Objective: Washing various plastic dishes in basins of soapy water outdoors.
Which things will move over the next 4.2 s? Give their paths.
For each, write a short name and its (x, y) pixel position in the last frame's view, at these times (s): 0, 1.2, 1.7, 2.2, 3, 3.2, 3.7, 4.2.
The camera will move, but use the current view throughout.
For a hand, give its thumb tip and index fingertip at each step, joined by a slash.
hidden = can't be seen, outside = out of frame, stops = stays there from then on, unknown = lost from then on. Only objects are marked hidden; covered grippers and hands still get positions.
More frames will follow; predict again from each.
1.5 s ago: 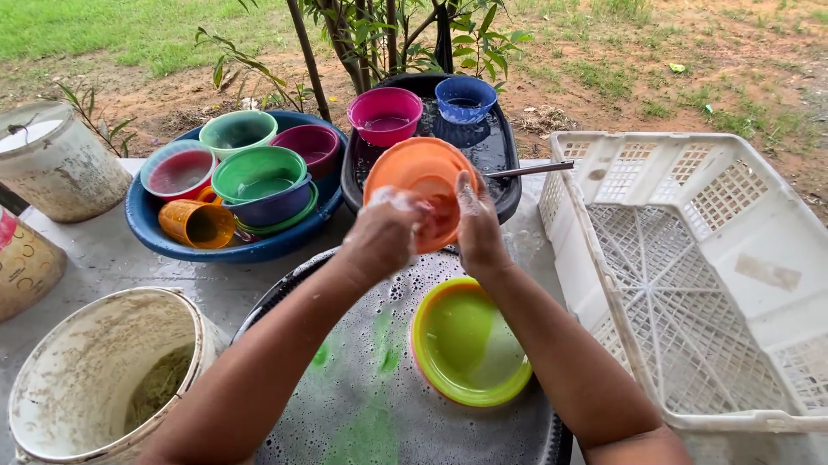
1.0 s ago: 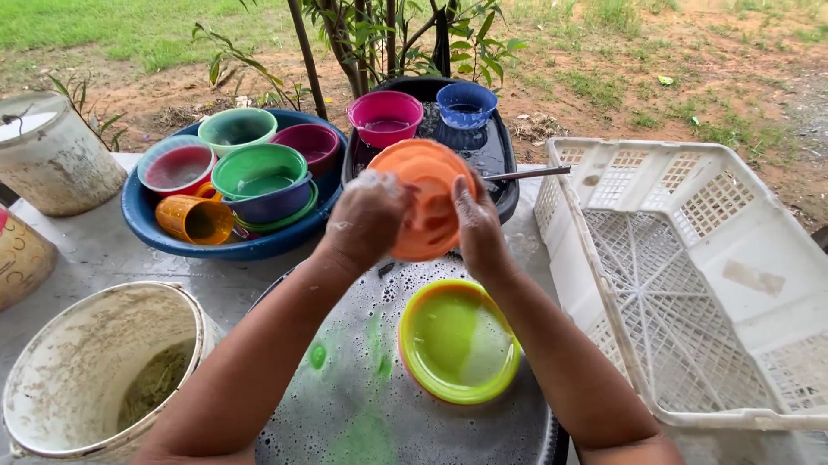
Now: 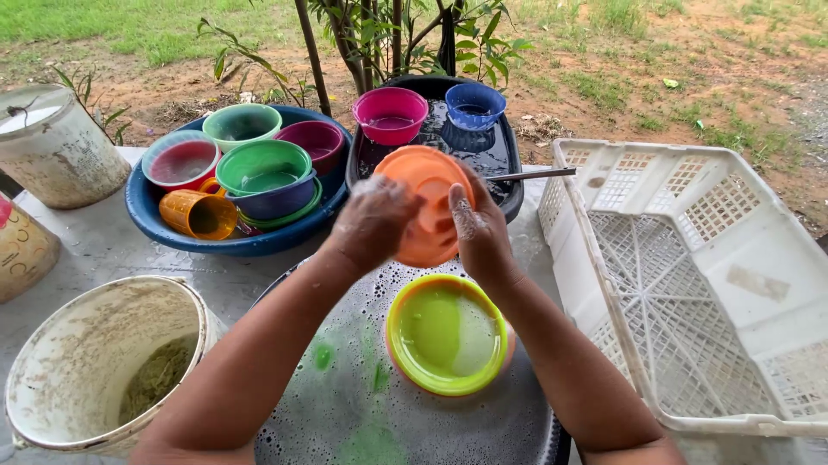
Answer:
orange plastic bowl: (423, 205) (380, 249) (378, 312) (380, 241) (422, 171) stops
soapy pink dishcloth: (388, 194) (304, 157) (342, 172) (311, 156) (302, 158) (300, 158) (307, 154) (353, 163)
lime green plastic plate: (446, 333) (446, 333) (446, 333) (446, 333) (453, 403) (433, 397) (395, 330) (397, 236)
left hand: (418, 221)/(414, 215) (314, 146)/(326, 155) (367, 162)/(359, 171) (329, 144)/(322, 160) (310, 137)/(316, 141) (312, 139)/(307, 159) (322, 142)/(315, 159) (391, 159)/(365, 147)
right hand: (448, 184)/(445, 155) (411, 248)/(366, 223) (402, 291)/(394, 289) (405, 250)/(395, 210) (434, 372)/(420, 342) (429, 344)/(418, 341) (416, 279)/(408, 277) (441, 202)/(448, 206)

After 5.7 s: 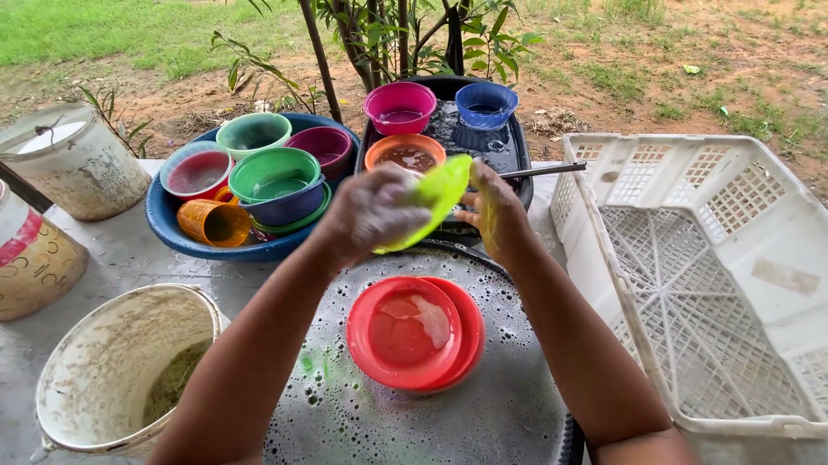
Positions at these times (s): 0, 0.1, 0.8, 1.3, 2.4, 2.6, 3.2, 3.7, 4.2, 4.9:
soapy pink dishcloth: (393, 207) (373, 186) (384, 142) (415, 187) (402, 191) (375, 163) (322, 156) (297, 161) (313, 168) (291, 165)
lime green plastic plate: (427, 203) (417, 195) (420, 180) (399, 195) (419, 179) (405, 212) (404, 188) (355, 302) (352, 304) (410, 202)
left hand: (428, 217)/(410, 192) (408, 195)/(395, 175) (411, 132)/(409, 127) (449, 205)/(432, 173) (430, 204)/(430, 183) (403, 181)/(391, 148) (322, 155)/(326, 149) (295, 144)/(296, 137) (303, 144)/(330, 163) (290, 144)/(305, 158)
right hand: (477, 157)/(463, 157) (465, 177)/(453, 167) (431, 175)/(435, 150) (437, 212)/(431, 180) (447, 220)/(432, 170) (434, 236)/(412, 190) (448, 236)/(431, 185) (387, 328)/(366, 326) (381, 364)/(358, 369) (456, 218)/(451, 202)

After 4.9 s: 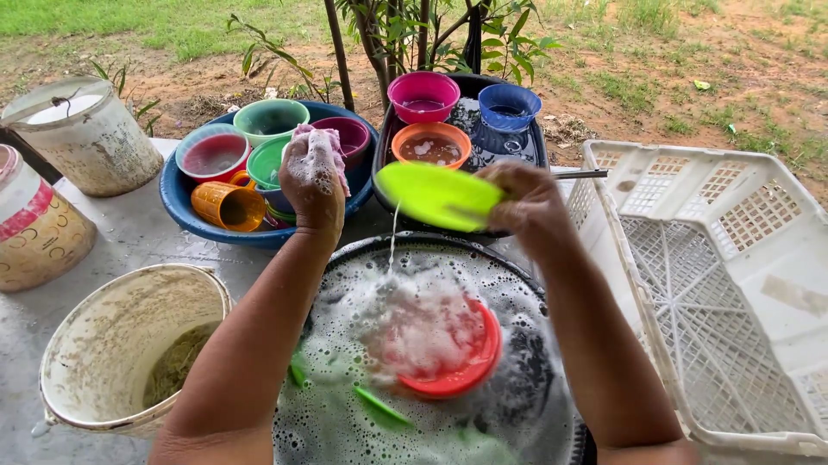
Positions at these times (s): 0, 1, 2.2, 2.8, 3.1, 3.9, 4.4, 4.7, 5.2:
soapy pink dishcloth: (320, 151) (329, 152) (410, 179) (450, 210) (433, 208) (450, 176) (450, 176) (443, 202) (409, 174)
lime green plastic plate: (437, 196) (509, 175) stops
red plastic plate: (437, 342) (454, 341) (444, 217) (444, 228) (466, 188) (453, 198) (451, 206) (464, 200) (450, 218)
left hand: (320, 130)/(334, 145) (329, 135)/(341, 141) (435, 194)/(432, 191) (479, 235)/(472, 218) (467, 213)/(460, 194) (478, 189)/(480, 182) (472, 188)/(475, 191) (468, 201)/(465, 197) (434, 173)/(425, 173)
right hand: (482, 215)/(479, 198) (445, 283)/(435, 281) (465, 176)/(464, 183) (464, 182)/(464, 189) (502, 151)/(479, 167) (488, 174)/(476, 166) (492, 176)/(481, 174) (503, 177)/(490, 178) (468, 190)/(465, 188)

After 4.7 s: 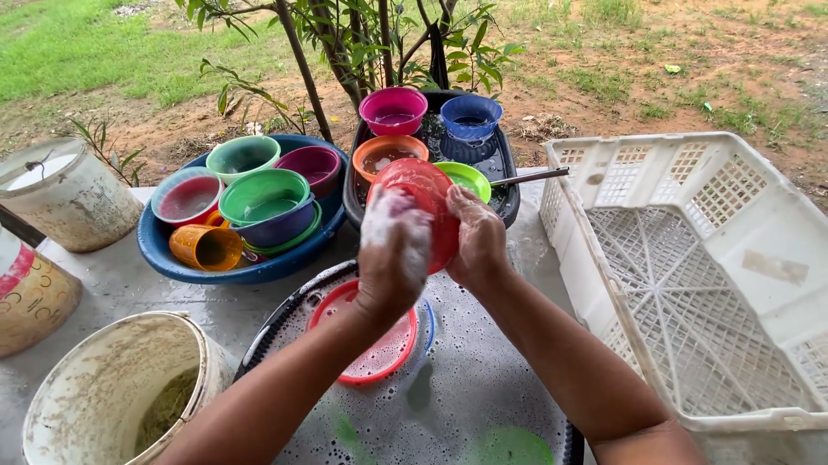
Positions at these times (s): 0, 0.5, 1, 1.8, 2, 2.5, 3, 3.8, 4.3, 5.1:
soapy pink dishcloth: (399, 220) (362, 196) (360, 205) (315, 195) stops
red plastic plate: (417, 216) (404, 235) (399, 255) (354, 320) (355, 322) (351, 351) (414, 198) (444, 183) stops
red plastic plate: (367, 335) (367, 335) (367, 335) (367, 335) (367, 335) (367, 335) (367, 335) (409, 362) (402, 335) (366, 308)
left hand: (423, 216)/(419, 212) (387, 192)/(379, 193) (394, 202)/(377, 194) (325, 176)/(320, 186) (330, 180)/(327, 188) (333, 181)/(327, 195) (317, 179)/(311, 184) (332, 185)/(321, 189) (328, 180)/(324, 187) (324, 176)/(320, 188)
right hand: (455, 188)/(443, 191) (420, 205)/(419, 203) (393, 270)/(394, 243) (368, 347)/(355, 343) (358, 356)/(361, 342) (387, 356)/(355, 337) (426, 227)/(423, 203) (408, 312)/(403, 308) (398, 286)/(393, 291) (388, 276)/(387, 271)

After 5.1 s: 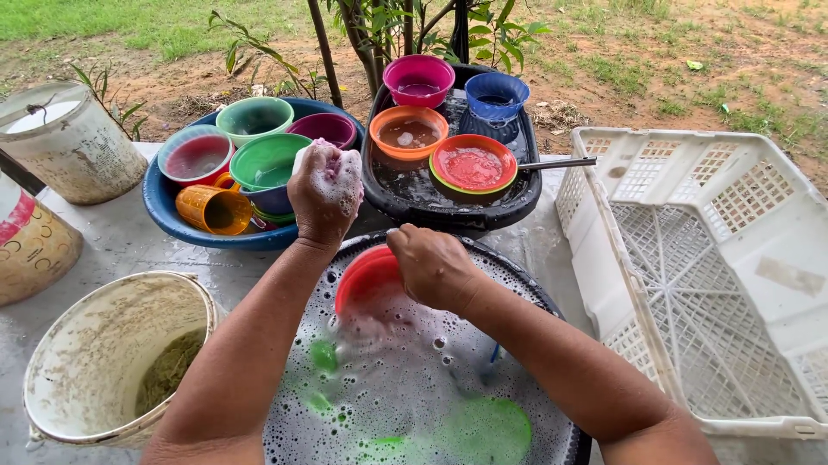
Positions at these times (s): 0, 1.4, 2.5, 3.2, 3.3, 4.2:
soapy pink dishcloth: (334, 169) (392, 189) (414, 159) (387, 147) (403, 158) (391, 158)
red plastic plate: (382, 287) (422, 220) (429, 203) (420, 197) (420, 201) (424, 196)
left hand: (346, 148)/(341, 160) (426, 207)/(415, 208) (443, 173)/(444, 152) (401, 151)/(411, 140) (422, 160)/(422, 142) (405, 156)/(411, 135)
right hand: (402, 256)/(401, 251) (453, 175)/(448, 181) (436, 210)/(415, 169) (447, 219)/(429, 168) (438, 219)/(422, 186) (454, 225)/(433, 169)

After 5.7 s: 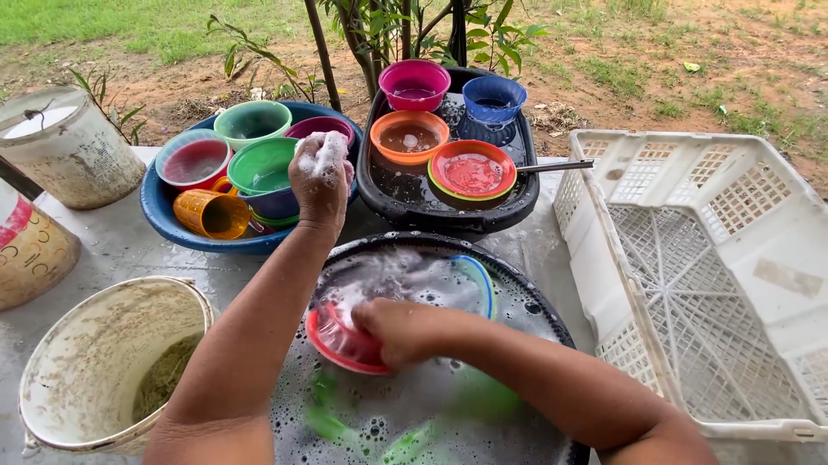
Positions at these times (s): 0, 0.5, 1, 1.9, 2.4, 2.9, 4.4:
soapy pink dishcloth: (327, 156) (312, 151) (319, 152) (318, 153) (342, 153) (431, 189) (360, 170)
red plastic plate: (352, 333) (434, 157) (462, 169) (462, 169) (462, 169) (462, 169) hidden
red plastic plate: (360, 323) (360, 323) (381, 328) (388, 333) (424, 217) (422, 208) (424, 182)
left hand: (334, 137)/(339, 140) (328, 129)/(331, 152) (322, 133)/(328, 135) (327, 133)/(332, 145) (353, 133)/(365, 143) (450, 190)/(453, 174) (384, 138)/(384, 161)
right hand: (373, 358)/(364, 328) (443, 197)/(448, 155) (394, 377)/(402, 380) (363, 334)/(369, 339) (462, 176)/(448, 177) (457, 175)/(444, 172) (455, 201)/(472, 174)

